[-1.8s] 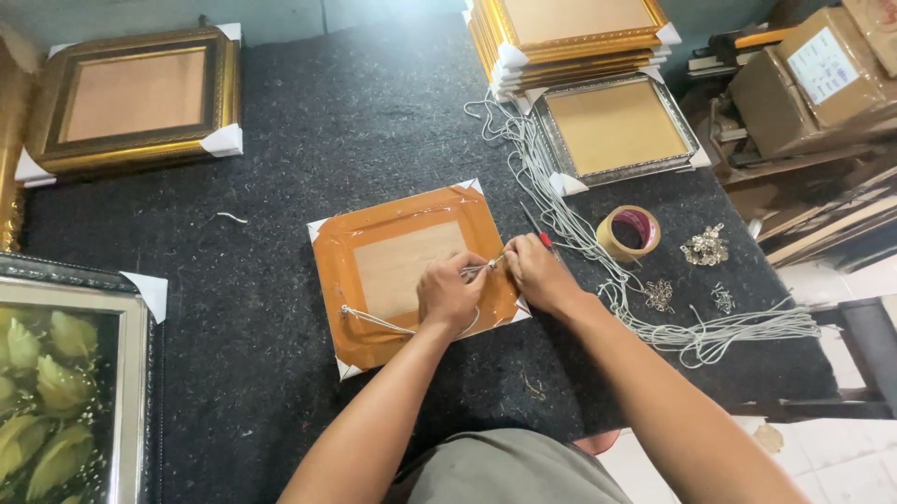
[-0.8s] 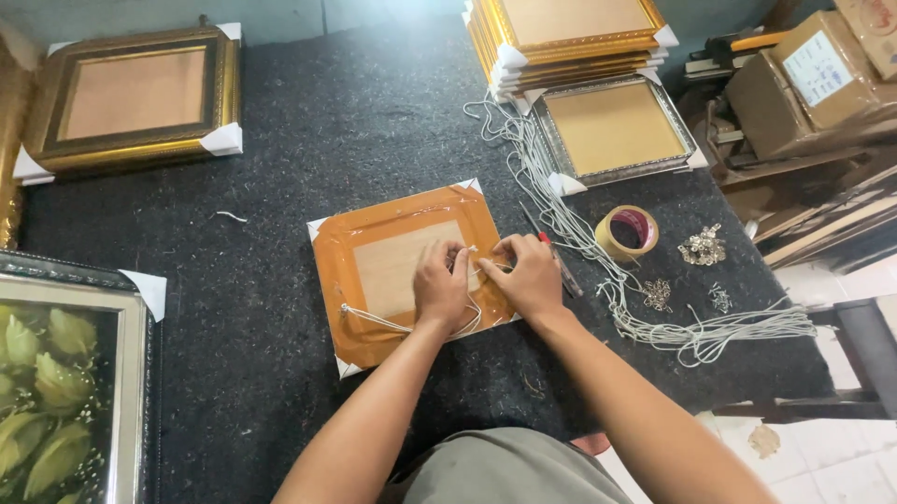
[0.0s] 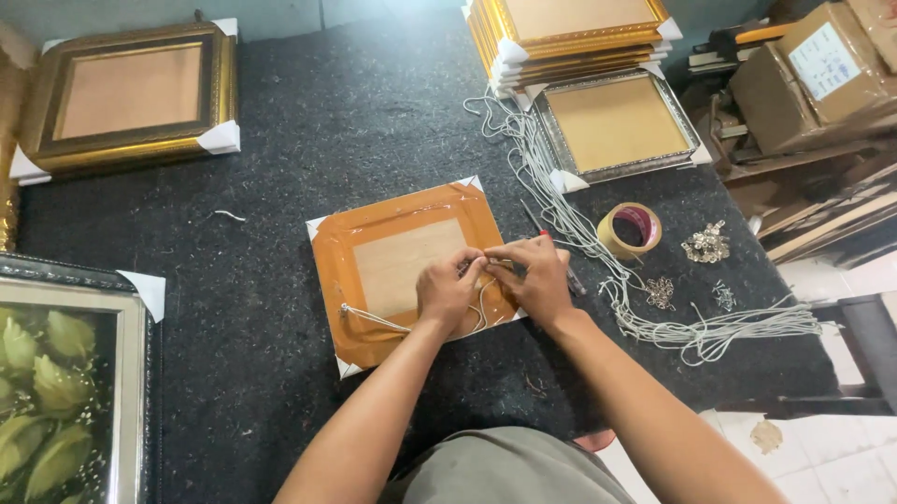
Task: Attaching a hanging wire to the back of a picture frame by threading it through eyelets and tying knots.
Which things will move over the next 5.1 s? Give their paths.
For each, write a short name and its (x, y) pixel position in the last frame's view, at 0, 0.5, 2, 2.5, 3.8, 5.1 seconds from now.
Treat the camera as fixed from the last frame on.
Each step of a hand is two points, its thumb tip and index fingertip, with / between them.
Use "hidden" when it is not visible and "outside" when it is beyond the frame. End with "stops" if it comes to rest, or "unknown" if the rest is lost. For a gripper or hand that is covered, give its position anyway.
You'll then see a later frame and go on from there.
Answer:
right hand: (489, 269)/(486, 254) (494, 252)/(502, 270) (499, 270)/(504, 270) (499, 271)/(504, 271) (498, 273)/(505, 269) (497, 260)/(498, 252)

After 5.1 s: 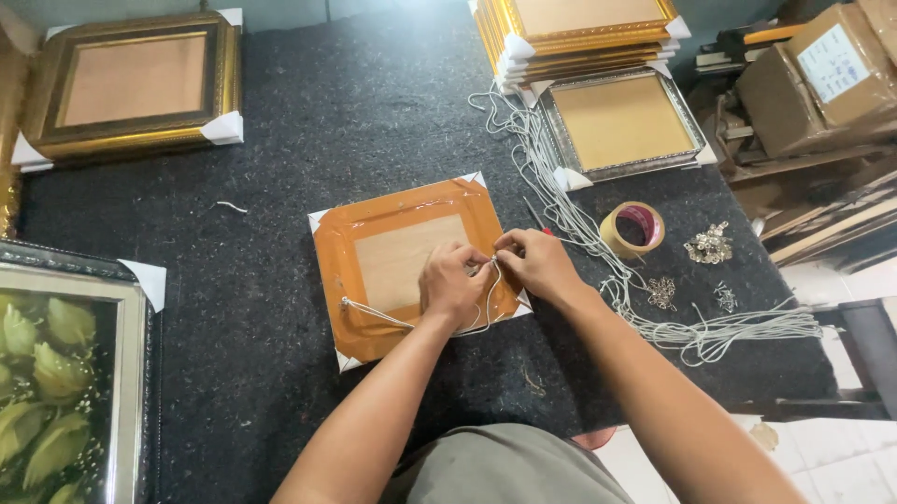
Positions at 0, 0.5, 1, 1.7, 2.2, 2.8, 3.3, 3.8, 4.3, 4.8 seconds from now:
white hanging cord: (419, 325) (419, 326) (418, 325) (419, 325) (416, 325) (425, 278) (422, 286) (417, 289) (408, 298) (406, 302)
left hand: (490, 268)/(486, 264) (488, 266)/(488, 259) (486, 265)/(489, 260) (490, 265)/(493, 261) (488, 259)/(482, 249) (507, 270)/(517, 241) (512, 231)/(508, 239) (474, 286)/(457, 249) (455, 291)/(459, 276) (469, 293)/(464, 279)
right hand: (498, 256)/(498, 248) (499, 254)/(506, 255) (496, 256)/(493, 250) (512, 249)/(516, 251) (505, 265)/(508, 260) (529, 221)/(540, 259) (524, 238)/(518, 219) (515, 247)/(501, 235) (471, 287)/(465, 281) (481, 286)/(469, 273)

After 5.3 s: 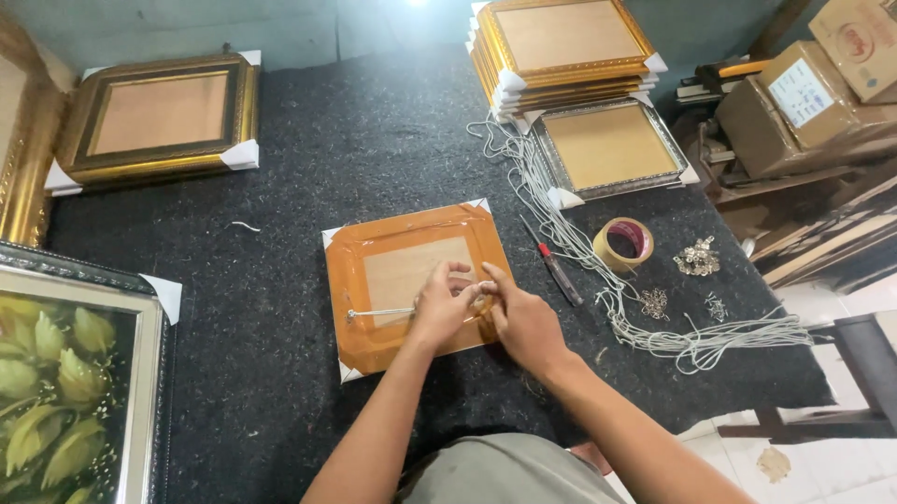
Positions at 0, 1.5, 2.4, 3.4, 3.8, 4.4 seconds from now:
white hanging cord: (418, 309) (437, 331) (435, 328) (417, 318) stops
left hand: (475, 292)/(468, 272) (458, 362)/(453, 352) (468, 350)/(458, 326) (471, 308)/(468, 305) (475, 283)/(469, 279) (482, 290)/(469, 278)
right hand: (502, 305)/(489, 266) (531, 263)/(535, 266) (482, 314)/(478, 300) (483, 309)/(472, 299) (484, 320)/(475, 272) (486, 288)/(495, 269)

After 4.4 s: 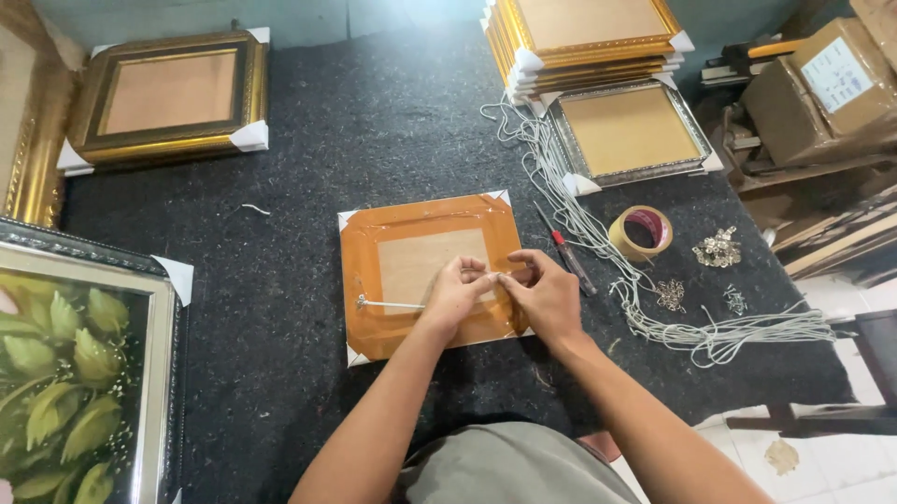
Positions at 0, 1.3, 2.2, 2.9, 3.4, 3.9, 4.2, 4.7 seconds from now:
left hand: (495, 278)/(481, 266) (492, 285)/(490, 286) (474, 295)/(472, 290) (481, 299)/(483, 290) (494, 298)/(490, 290) (488, 293)/(479, 281) (489, 294)/(484, 283) (487, 297)/(487, 283)
right hand: (499, 277)/(509, 257) (511, 275)/(506, 271) (494, 305)/(487, 295) (493, 296)/(489, 294) (503, 296)/(492, 293) (502, 293)/(488, 274) (497, 296)/(488, 282) (500, 297)/(491, 284)

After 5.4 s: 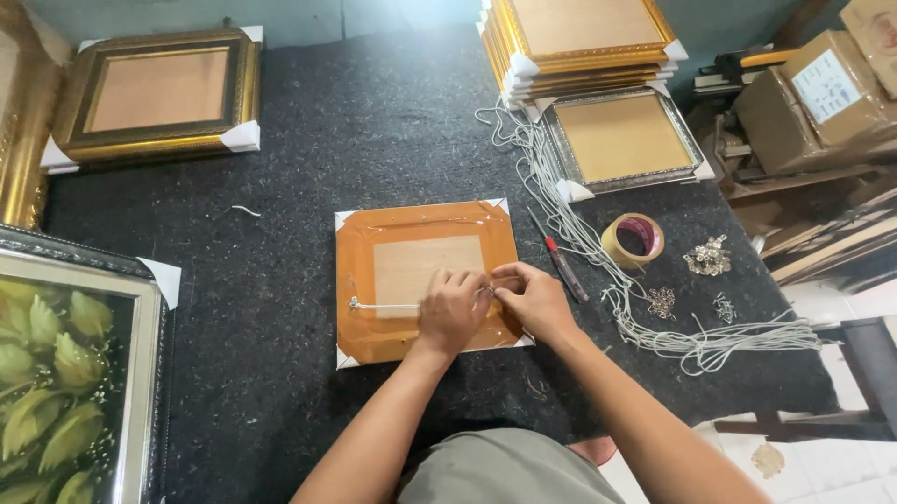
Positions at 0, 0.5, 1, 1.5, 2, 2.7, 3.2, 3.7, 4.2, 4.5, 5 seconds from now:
white hanging cord: (422, 305) (423, 310) (421, 311) (423, 310) (423, 308) (423, 306) (422, 304) (421, 306) (420, 309) (431, 324) (427, 347)
left hand: (486, 293)/(487, 287) (481, 285)/(473, 289) (482, 287)/(473, 290) (481, 288)/(476, 293) (486, 292)/(475, 295) (487, 290)/(477, 295) (488, 290)/(477, 293) (487, 292)/(481, 295) (483, 300)/(480, 295) (457, 364)/(445, 329) (432, 371)/(434, 356)
right hand: (494, 293)/(490, 274) (495, 286)/(487, 278) (492, 292)/(497, 286) (488, 287)/(497, 284) (492, 293)/(492, 290) (494, 283)/(496, 287) (503, 277)/(505, 278) (496, 275)/(497, 279) (496, 296)/(497, 294) (528, 308)/(525, 293) (530, 314)/(521, 296)

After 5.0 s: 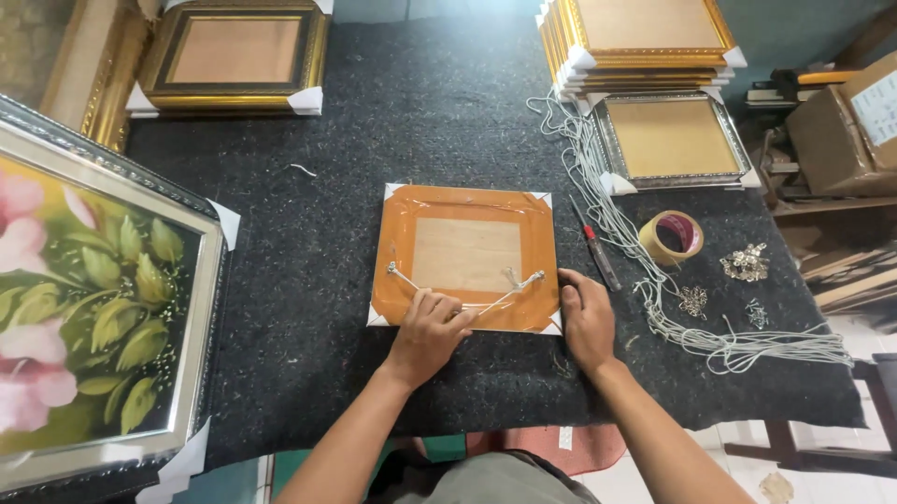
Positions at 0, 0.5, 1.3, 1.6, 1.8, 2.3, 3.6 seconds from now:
gold picture frame with orange taped back: (467, 256) (491, 253) (485, 262) (482, 244) (479, 244) (436, 180) (212, 28)
left hand: (466, 331)/(471, 315) (500, 260)/(480, 246) (407, 269)/(317, 250) (402, 291)/(392, 288) (402, 289)/(392, 290) (320, 241)/(293, 232) (314, 227)/(283, 225)
right hand: (568, 285)/(560, 269) (621, 268)/(595, 234) (592, 270)/(558, 273) (568, 268)/(554, 283) (558, 268)/(553, 283) (515, 195)/(508, 211) (263, 14)/(290, 34)

